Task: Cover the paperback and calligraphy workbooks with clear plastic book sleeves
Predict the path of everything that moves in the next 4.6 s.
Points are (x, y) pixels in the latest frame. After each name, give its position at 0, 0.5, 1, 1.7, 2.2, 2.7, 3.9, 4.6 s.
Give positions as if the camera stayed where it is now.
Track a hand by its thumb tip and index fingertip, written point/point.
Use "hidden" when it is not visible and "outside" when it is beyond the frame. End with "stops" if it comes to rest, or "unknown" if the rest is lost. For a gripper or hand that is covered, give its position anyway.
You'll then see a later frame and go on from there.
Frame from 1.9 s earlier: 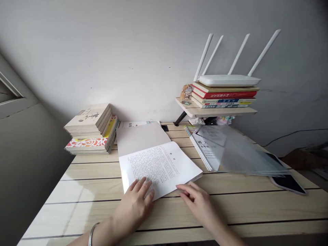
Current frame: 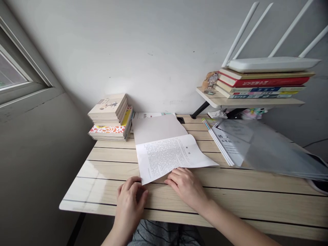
left hand: (143, 190)/(144, 190) (144, 186)/(144, 190) (143, 187)/(143, 191) (174, 210)/(168, 182) (168, 205)/(166, 183) (175, 202)/(172, 184) (184, 203)/(177, 182) (191, 193)/(189, 175)
right hand: (167, 179)/(170, 184) (166, 179)/(170, 183) (165, 179)/(170, 183) (171, 176)/(174, 178) (193, 167)/(197, 171) (202, 167)/(204, 169) (213, 165)/(216, 171) (195, 171)/(207, 155)

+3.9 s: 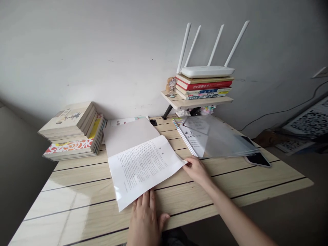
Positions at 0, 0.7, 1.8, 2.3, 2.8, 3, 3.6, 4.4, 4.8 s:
calligraphy workbook in clear plastic sleeve: (137, 154) (137, 155) hidden (138, 157) (128, 128) (129, 131) (132, 137) (136, 166) (136, 166)
left hand: (161, 210)/(153, 189) (167, 197)/(163, 179) unknown
right hand: (183, 163)/(185, 168) (168, 173)/(176, 155) (192, 167)/(185, 157) (163, 190)/(151, 184) (136, 107)/(133, 106) (130, 117)/(125, 114) (151, 135)/(151, 138) (149, 155)/(147, 148) (140, 159)/(137, 149)

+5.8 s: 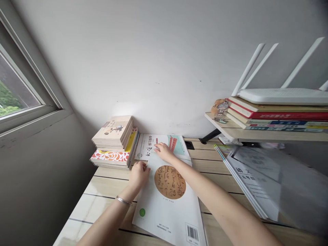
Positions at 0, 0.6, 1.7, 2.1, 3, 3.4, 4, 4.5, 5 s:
calligraphy workbook in clear plastic sleeve: (168, 193) (168, 195) (169, 197) (167, 197) (170, 195) (170, 195) (193, 210) (231, 194) (176, 186)
left hand: (147, 169)/(146, 167) (149, 163)/(147, 164) (147, 165)/(144, 161) (145, 168)/(148, 164) (147, 180)/(142, 172) (147, 193)/(140, 193) (181, 215)/(182, 208) (162, 189)/(167, 189) (156, 175)/(152, 175)
right hand: (155, 149)/(153, 146) (152, 149)/(152, 149) (151, 156)/(149, 152) (147, 164)/(145, 156) (174, 190)/(175, 172) outside/(187, 212) unknown

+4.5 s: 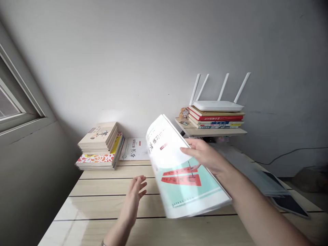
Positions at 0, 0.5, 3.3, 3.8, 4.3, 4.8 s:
calligraphy workbook in clear plastic sleeve: (182, 169) (155, 178) (161, 179) (159, 180) (159, 183) (159, 184)
left hand: (140, 177)/(146, 179) (138, 171)/(135, 172) (141, 171)/(139, 173) (137, 180)/(133, 173) (154, 224)/(157, 208) (149, 219)/(150, 212)
right hand: (178, 152)/(172, 149) (170, 176)/(169, 174) unknown

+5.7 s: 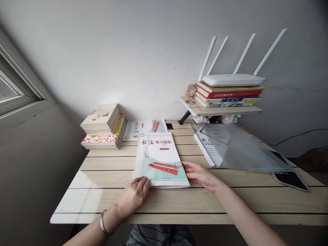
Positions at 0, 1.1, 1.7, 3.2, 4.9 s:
left hand: (146, 187)/(150, 182) (146, 187)/(152, 180) (146, 186)/(150, 181) (140, 140)/(143, 141) (140, 133)/(138, 135)
right hand: (184, 175)/(177, 163) (185, 179)/(179, 167) (184, 179)/(178, 169) (170, 143)/(171, 142) (167, 137)/(166, 136)

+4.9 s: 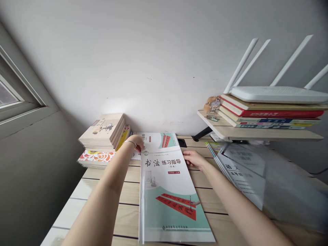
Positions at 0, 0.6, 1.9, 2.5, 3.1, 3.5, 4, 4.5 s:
calligraphy workbook in clear plastic sleeve: (169, 188) (173, 190) (179, 193) (169, 181) (169, 184) (170, 185) (170, 183) (168, 169)
left hand: (146, 149)/(144, 150) (149, 148)/(143, 151) (147, 165)/(144, 164) (149, 166)/(151, 158) (159, 196)/(154, 176) (158, 197)/(154, 178) (144, 171)/(143, 169) (143, 165)/(142, 156)
right hand: (180, 158)/(179, 157) (182, 157)/(182, 159) (187, 157)/(187, 165) (184, 156)/(183, 160) (177, 173)/(175, 163) (185, 238)/(181, 207) (190, 183)/(191, 178) (188, 164)/(187, 166)

